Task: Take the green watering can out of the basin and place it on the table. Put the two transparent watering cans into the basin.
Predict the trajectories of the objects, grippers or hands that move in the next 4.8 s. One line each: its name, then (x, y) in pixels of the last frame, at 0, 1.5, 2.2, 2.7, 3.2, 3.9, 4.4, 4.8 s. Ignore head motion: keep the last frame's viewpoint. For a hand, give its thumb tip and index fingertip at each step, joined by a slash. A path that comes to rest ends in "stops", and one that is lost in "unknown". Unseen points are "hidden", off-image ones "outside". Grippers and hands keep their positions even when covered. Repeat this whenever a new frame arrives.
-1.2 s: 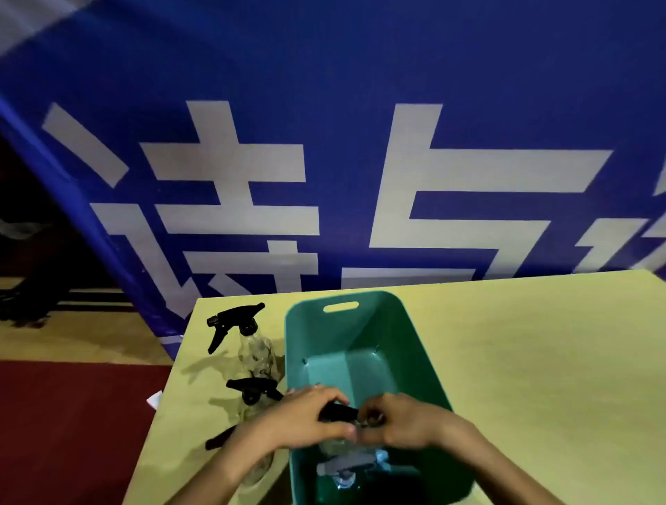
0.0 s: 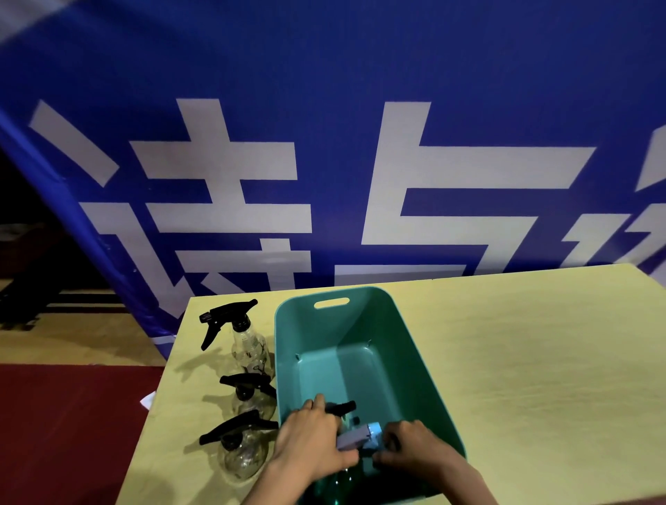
green spray bottle with grey and blue nozzle: (343, 469) outside (207, 493) (215, 495) stops
round clear spray bottle with black trigger: (340, 419) outside (165, 454) stops
tall clear spray bottle with black trigger: (248, 344) (248, 344) (248, 344) (248, 344) (248, 344) (251, 312) (326, 347) (320, 372)
pair of clear spray bottles with black triggers: (246, 429) (246, 429) (246, 429) (238, 435) (233, 422) (300, 345) (340, 443) (331, 468)
left hand: (353, 452)/(332, 438) outside (192, 462)/(184, 448) (199, 473)/(182, 441) (158, 385)/(165, 376) (219, 255)/(226, 243) (332, 300)/(340, 288) (326, 330)/(332, 318)
right hand: (372, 453)/(383, 453) (378, 453)/(379, 450) (249, 426)/(252, 389) (224, 435)/(238, 402) (223, 405)/(241, 398) (321, 327)/(326, 330) (342, 438)/(348, 423) (338, 463)/(336, 448)

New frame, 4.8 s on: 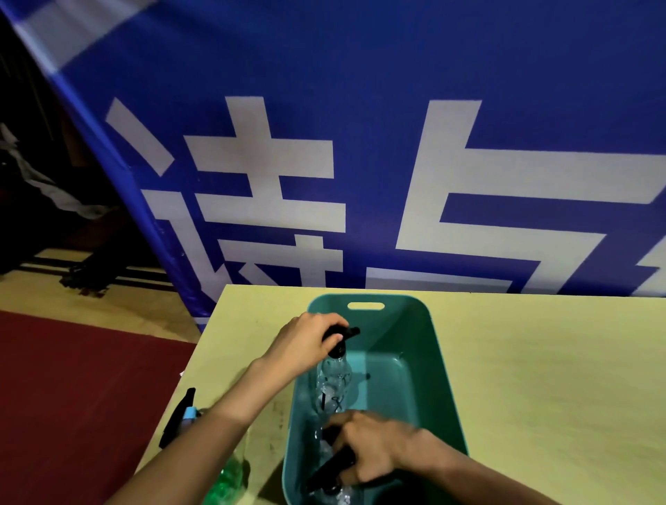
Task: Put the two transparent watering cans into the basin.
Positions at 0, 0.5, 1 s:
pair of clear spray bottles with black triggers: (333, 474) (340, 464) (344, 440)
left hand: (341, 334)/(349, 321) (326, 345)/(335, 315) (264, 393)/(261, 353)
right hand: (338, 472)/(339, 455) (328, 456)/(335, 432) (351, 418)/(335, 410)

